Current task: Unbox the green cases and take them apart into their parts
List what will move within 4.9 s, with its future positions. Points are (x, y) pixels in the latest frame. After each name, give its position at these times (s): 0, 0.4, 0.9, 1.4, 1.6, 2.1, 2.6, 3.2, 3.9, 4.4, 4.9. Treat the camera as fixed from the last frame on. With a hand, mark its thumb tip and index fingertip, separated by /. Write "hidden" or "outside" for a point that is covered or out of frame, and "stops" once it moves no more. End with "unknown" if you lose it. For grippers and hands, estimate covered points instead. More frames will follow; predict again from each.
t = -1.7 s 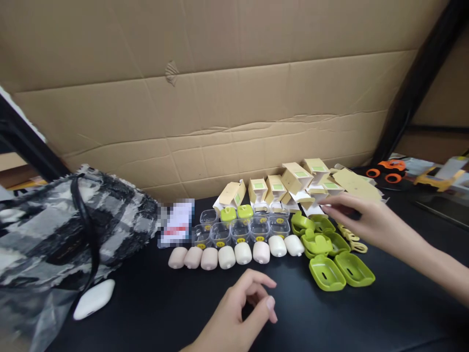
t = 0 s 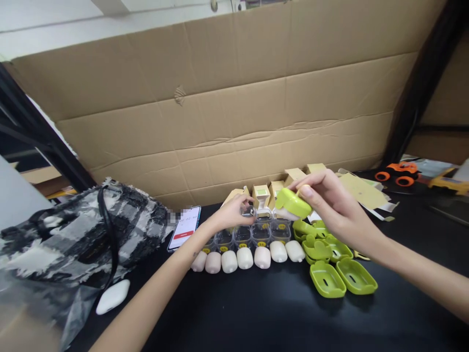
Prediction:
green case lid: (293, 203) (286, 218) (261, 277) (265, 302) (266, 310) (271, 310) (281, 274) (269, 278) (257, 288) (267, 308) (348, 231)
clear plastic case: (248, 209) (247, 218) stops
pale pink roller: (287, 215) (281, 230) (255, 291) (256, 308) (257, 315) (259, 323) (187, 288) (192, 283) stops
yellow plastic loop handle: hidden (296, 203) (277, 268) hidden hidden hidden (294, 261) (281, 268) (269, 286) (271, 293) (272, 301)
left hand: (255, 220)/(256, 204) (256, 216)/(255, 206) (254, 268)/(272, 288) (283, 327)/(284, 284) (285, 348)/(279, 271) outside/(277, 283) (186, 299)/(198, 274) (268, 285)/(271, 281) (272, 297)/(265, 292) (273, 303)/(273, 299) (272, 301)/(264, 312)
right hand: (302, 190)/(297, 191) (291, 204)/(287, 205) (274, 287)/(270, 275) (287, 331)/(249, 302) (291, 333)/(248, 316) (284, 331)/(257, 309) (280, 299)/(269, 261) (270, 298)/(265, 270) (267, 288)/(274, 293) (272, 327)/(247, 297) (357, 239)/(362, 230)

